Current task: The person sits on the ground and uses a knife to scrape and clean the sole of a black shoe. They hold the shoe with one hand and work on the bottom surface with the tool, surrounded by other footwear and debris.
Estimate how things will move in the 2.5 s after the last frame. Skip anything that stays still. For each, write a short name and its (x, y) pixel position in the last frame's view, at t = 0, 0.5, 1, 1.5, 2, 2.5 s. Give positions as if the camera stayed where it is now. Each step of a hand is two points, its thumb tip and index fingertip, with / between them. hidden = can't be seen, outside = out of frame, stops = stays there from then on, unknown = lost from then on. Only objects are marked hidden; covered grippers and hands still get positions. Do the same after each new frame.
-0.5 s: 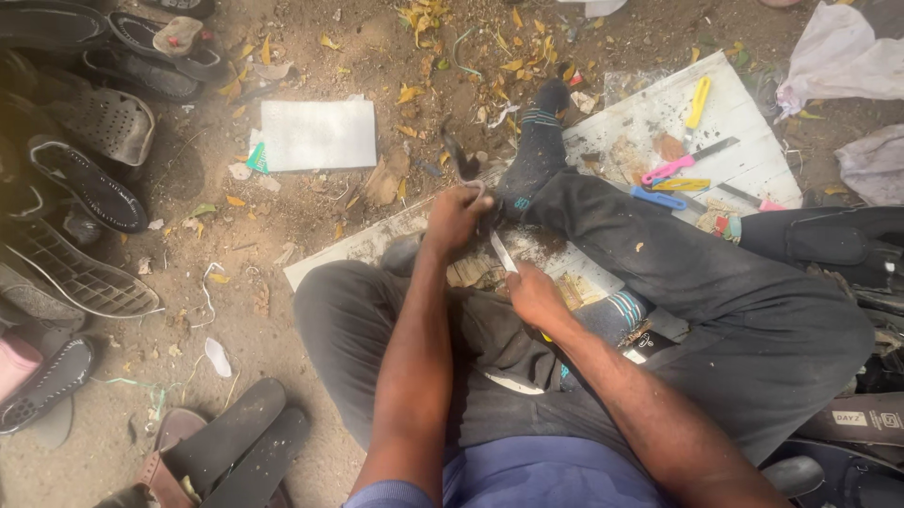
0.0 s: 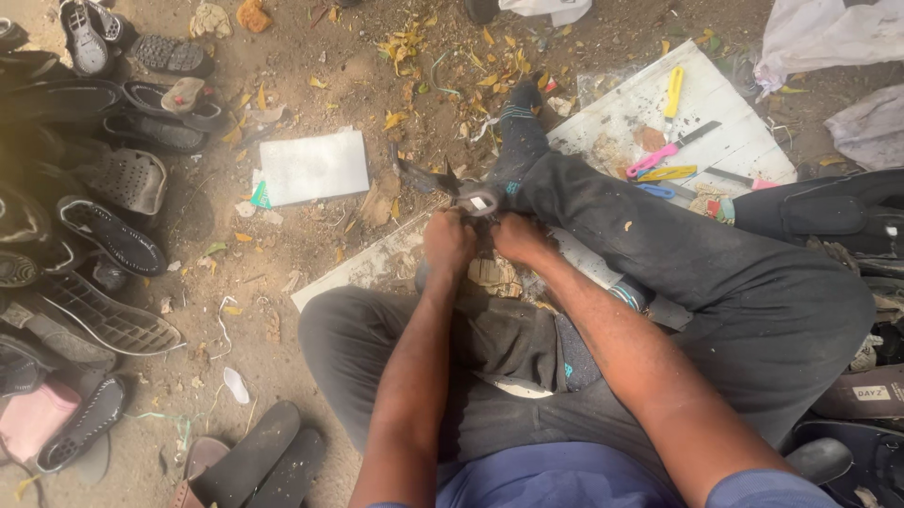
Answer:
yellow-handled knife: (496, 223) (489, 224) (474, 220) (492, 259) (496, 274) (503, 245)
left hand: (466, 222)/(466, 214) (471, 214)/(465, 214) (468, 213)/(464, 210) (466, 209)/(462, 205) (473, 244)/(470, 238) (480, 234)/(475, 233)
right hand: (495, 226)/(500, 226) (492, 231)/(497, 239) (484, 232)/(489, 236) (490, 266)/(492, 269) (501, 279)/(504, 288) (499, 255)/(501, 259)

